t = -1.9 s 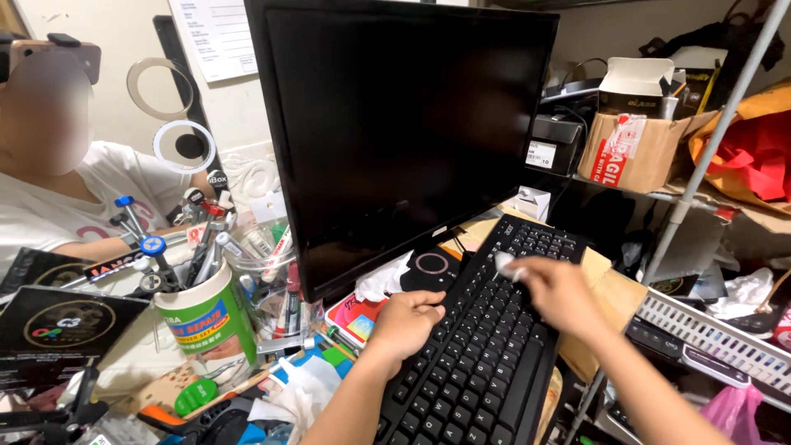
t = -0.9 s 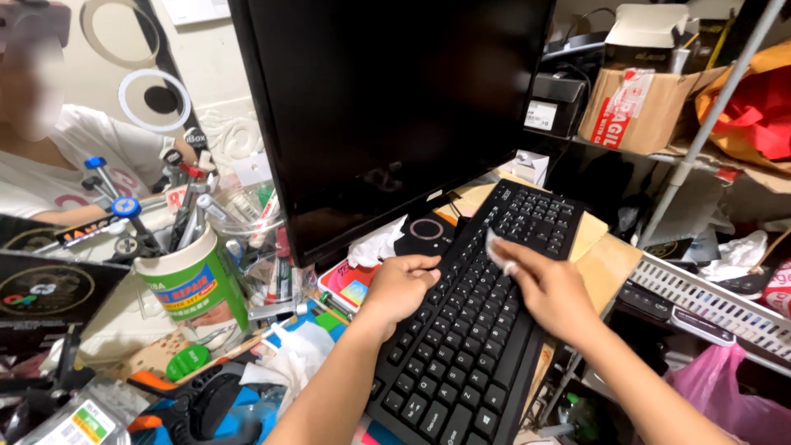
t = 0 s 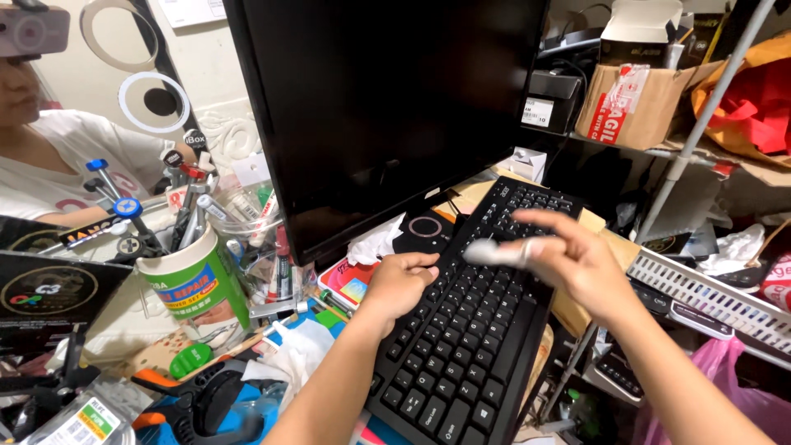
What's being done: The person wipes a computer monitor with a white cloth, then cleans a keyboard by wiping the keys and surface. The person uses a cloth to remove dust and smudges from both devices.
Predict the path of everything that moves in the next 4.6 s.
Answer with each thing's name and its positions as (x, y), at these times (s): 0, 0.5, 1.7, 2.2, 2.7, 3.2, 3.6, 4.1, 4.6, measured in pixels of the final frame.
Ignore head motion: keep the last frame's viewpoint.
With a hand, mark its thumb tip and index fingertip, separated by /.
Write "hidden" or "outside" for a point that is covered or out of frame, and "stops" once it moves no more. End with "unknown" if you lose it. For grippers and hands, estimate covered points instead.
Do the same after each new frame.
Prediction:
crumpled white cloth: (494, 252) (479, 304) (491, 340) (467, 396) (445, 367) (421, 334) (416, 419) (411, 388) (450, 385)
right hand: (528, 255)/(513, 220) (499, 322)/(480, 287) (520, 370)/(509, 331) (506, 421)/(491, 388) unknown

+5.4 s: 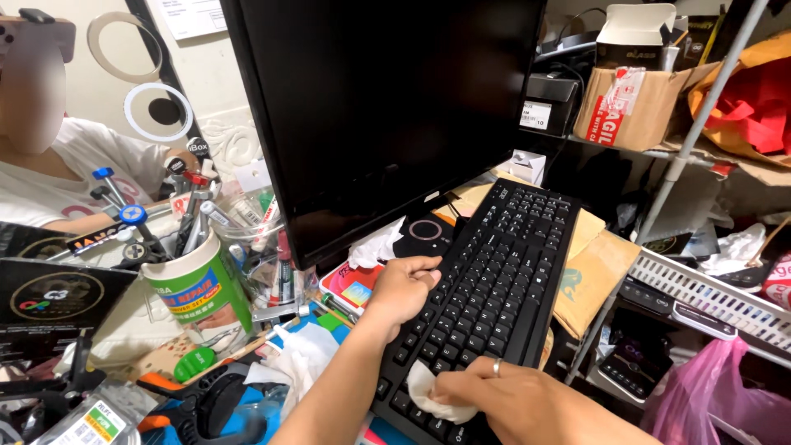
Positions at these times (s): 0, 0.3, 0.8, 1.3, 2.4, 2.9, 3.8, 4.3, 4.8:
crumpled white cloth: (431, 396) (439, 370) (426, 395) (413, 383) (489, 254) (447, 277) (439, 253) (410, 328) (387, 391)
left hand: (438, 275)/(439, 261) (437, 274)/(438, 261) (437, 275)/(440, 261) (438, 275)/(440, 262) (439, 274)/(440, 260) (438, 274)/(443, 261) (409, 251)/(437, 261) (404, 245)/(439, 264) (411, 247)/(441, 265)
right hand: (499, 424)/(440, 389) (494, 381)/(449, 354) (477, 413)/(426, 386) (457, 425)/(416, 386) (519, 271)/(494, 248) (476, 301)/(444, 283) (455, 268)/(438, 235) (430, 339)/(420, 314) (421, 398)/(405, 370)

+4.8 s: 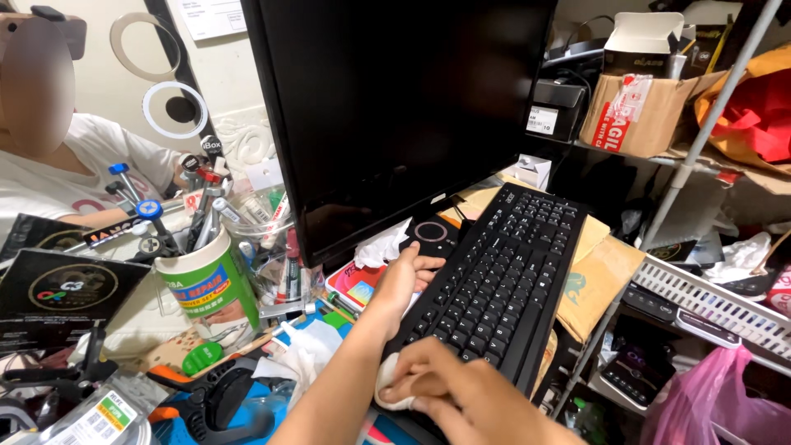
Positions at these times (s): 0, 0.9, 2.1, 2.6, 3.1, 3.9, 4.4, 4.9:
crumpled white cloth: (392, 384) (514, 299) (551, 233) (514, 210) (501, 235) (538, 210) (570, 170) (525, 205)
left hand: (417, 245)/(446, 264) (516, 284)/(513, 261) (472, 270)/(472, 252) (442, 274)/(449, 257) (443, 273)/(452, 257) stops
right hand: (425, 393)/(410, 364) (530, 269)/(523, 265) (558, 220)/(558, 216) (513, 218)/(501, 206) (512, 240)/(491, 235) (554, 224)/(533, 206) (570, 175)/(557, 168) (549, 216)/(521, 203)

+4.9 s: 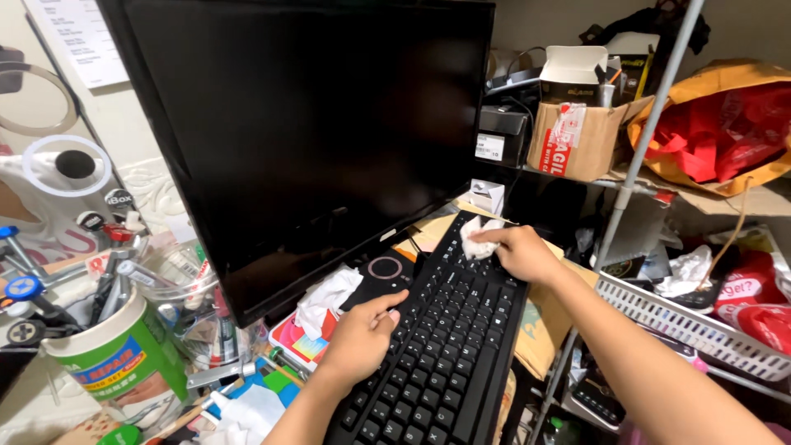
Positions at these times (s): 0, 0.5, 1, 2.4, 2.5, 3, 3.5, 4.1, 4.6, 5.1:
crumpled white cloth: (478, 237) (506, 232) (513, 238) (509, 291) (505, 298) (504, 241) (476, 269) (465, 244) (429, 280) (476, 263)
right hand: (503, 247)/(474, 235) (531, 237)/(505, 221) (540, 238)/(509, 228) (533, 324)/(505, 290) (530, 333)/(502, 298) (525, 249)/(504, 235) (489, 292)/(464, 274) (487, 249)/(460, 239) (447, 297)/(411, 281) (508, 270)/(464, 260)

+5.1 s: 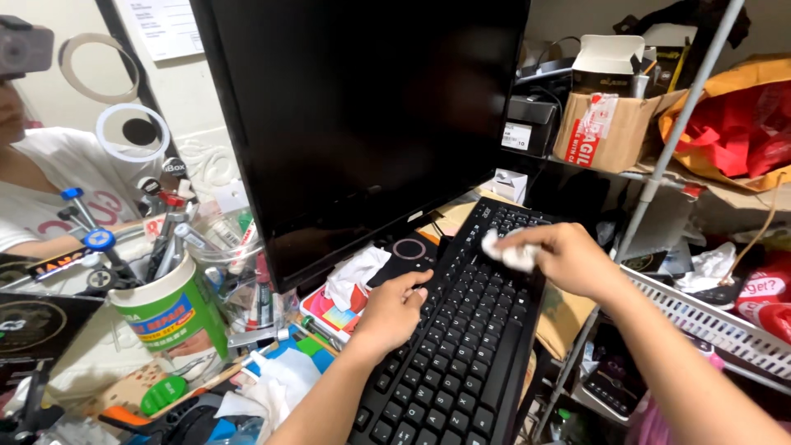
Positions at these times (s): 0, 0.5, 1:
crumpled white cloth: (508, 251) (477, 285) (524, 261)
right hand: (540, 260)/(497, 247) (494, 308)/(462, 286) (551, 275)/(518, 254)

